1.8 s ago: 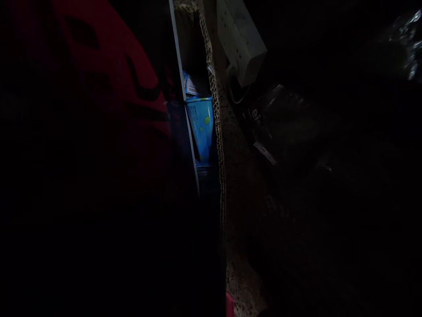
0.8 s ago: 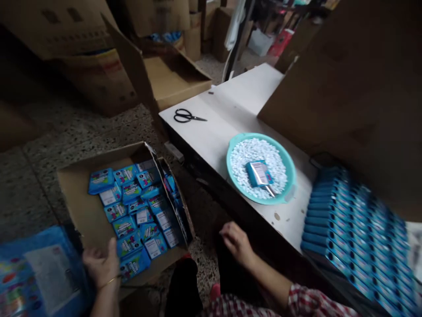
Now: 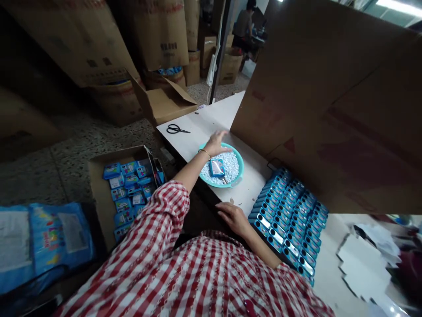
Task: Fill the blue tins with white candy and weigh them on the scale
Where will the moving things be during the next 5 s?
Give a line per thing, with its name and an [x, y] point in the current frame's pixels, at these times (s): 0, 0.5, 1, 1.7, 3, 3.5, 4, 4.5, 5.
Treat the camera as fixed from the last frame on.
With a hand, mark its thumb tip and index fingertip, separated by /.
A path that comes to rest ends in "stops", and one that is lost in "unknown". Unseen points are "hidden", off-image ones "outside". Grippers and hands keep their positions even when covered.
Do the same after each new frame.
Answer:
blue candy packet: [217, 167] [214, 158] hidden hidden hidden hidden hidden hidden hidden
left hand: [229, 148]/[225, 131] [211, 160]/[211, 156] unknown
right hand: [219, 213]/[213, 208] [245, 235]/[240, 230] [234, 228]/[231, 224] outside outside unknown

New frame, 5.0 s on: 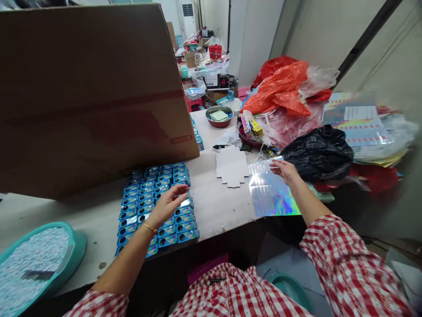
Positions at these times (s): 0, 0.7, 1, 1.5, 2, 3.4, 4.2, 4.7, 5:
pale green digital scale: [219, 115] [219, 115] [218, 116] [220, 116] [218, 118] [211, 136] [225, 148] [184, 231] [98, 265]
left hand: [189, 194]/[189, 188] [214, 184]/[201, 174] [214, 186]/[200, 177] [216, 187]/[200, 181] [213, 186]/[201, 175] [214, 186]/[201, 176] [212, 174]/[201, 172] [149, 246]/[158, 233] [73, 303]/[76, 289]
right hand: [272, 163]/[270, 161] [231, 118]/[230, 118] [219, 115]/[226, 111] [214, 119]/[220, 109] [224, 115]/[224, 117] [215, 137]/[211, 135] [230, 136]/[229, 139] [178, 201]/[180, 202] [167, 228]/[172, 224]

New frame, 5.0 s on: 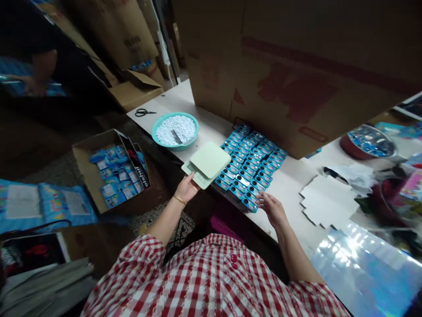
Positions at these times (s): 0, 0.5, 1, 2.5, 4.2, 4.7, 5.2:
pale green digital scale: [206, 164] [197, 156] [203, 147] stops
teal bowl of white candy: [175, 130] [175, 130] [175, 130] [172, 122] stops
left hand: [195, 171]/[196, 165] [191, 161]/[190, 158] [186, 157]/[188, 158] [178, 147]/[178, 148] [151, 173]/[155, 176] [159, 160]/[159, 161] [145, 159]/[145, 160]
right hand: [262, 193]/[259, 192] [224, 189]/[225, 190] [196, 187]/[196, 187] [195, 171]/[204, 171] [207, 171]/[206, 172] unknown

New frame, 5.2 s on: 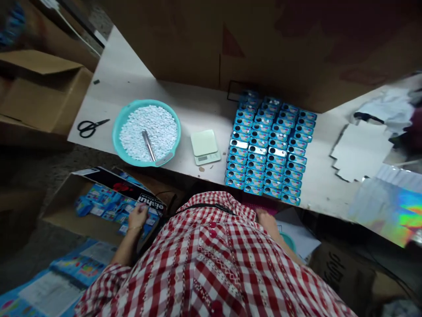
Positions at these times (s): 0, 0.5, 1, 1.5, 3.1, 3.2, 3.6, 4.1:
blue tin: [233, 183] [232, 184] [207, 157] [199, 140] stops
handful of white candies: hidden hidden hidden hidden [170, 157] [172, 156] [181, 153] [181, 151]
left hand: [149, 206]/[150, 205] [175, 180]/[176, 176] [160, 165]/[163, 161] [154, 150]/[156, 145] [169, 149]/[171, 146] [172, 154]/[176, 150] [183, 145]/[188, 141] [182, 145]/[185, 143]
right hand: [248, 205]/[247, 201] [234, 189]/[229, 185] [207, 163]/[206, 164] [203, 141]/[199, 143] [170, 159]/[176, 158] [166, 161]/[170, 158] [184, 148]/[182, 150] [194, 140]/[191, 140]

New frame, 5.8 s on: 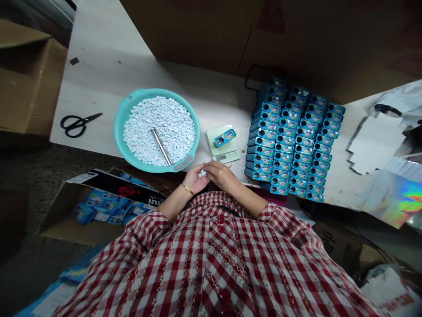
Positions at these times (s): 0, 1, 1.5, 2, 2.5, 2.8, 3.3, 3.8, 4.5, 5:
blue tin: [225, 138] [225, 138] [225, 138] [225, 138] [225, 138] [225, 138] [223, 141] [204, 75] stops
blue tin: hidden hidden hidden hidden hidden hidden hidden hidden [254, 177] [222, 141]
handful of white candies: [202, 173] [194, 185] [204, 175] [202, 173] [207, 182] [204, 182] [190, 179] [178, 177] [186, 175] [188, 163]
left hand: [205, 164]/[208, 163] [199, 174]/[208, 171] [206, 165]/[211, 165] [204, 162]/[211, 161] [212, 172]/[218, 173] [211, 180]/[214, 174] [195, 176]/[196, 167] [182, 171]/[181, 165] [194, 161]/[197, 161] [185, 153]/[193, 150]
right hand: [207, 173]/[202, 172] [201, 186]/[197, 184] [212, 165]/[207, 162] [220, 140]/[217, 139] [213, 189]/[204, 185] [240, 164]/[235, 157] [229, 141]/[222, 131] [212, 80]/[207, 61] [256, 181]/[251, 180] [218, 148]/[215, 149]

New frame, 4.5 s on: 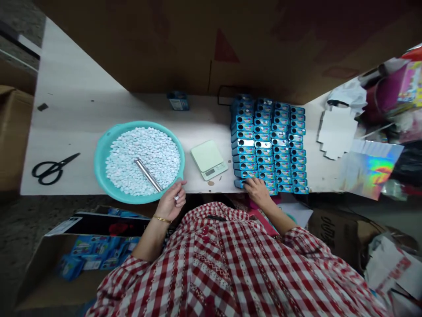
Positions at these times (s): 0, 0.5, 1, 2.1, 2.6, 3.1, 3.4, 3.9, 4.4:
blue tin: [244, 183] [206, 157] stops
handful of white candies: [177, 199] [177, 186] hidden hidden hidden hidden hidden hidden hidden
handful of white candies: hidden hidden hidden hidden [147, 171] [156, 172] [167, 169] [172, 172] [170, 173]
left hand: [183, 183]/[185, 182] [173, 176]/[179, 173] [156, 186]/[172, 181] [175, 162]/[171, 157] [139, 166]/[141, 163] [154, 168]/[157, 164] [162, 163]/[163, 162] [168, 165]/[170, 161] [166, 167]/[168, 164]
right hand: [246, 187]/[242, 187] [203, 165]/[201, 166] [174, 200]/[172, 201] [211, 162]/[206, 160] [159, 186]/[153, 178] unknown

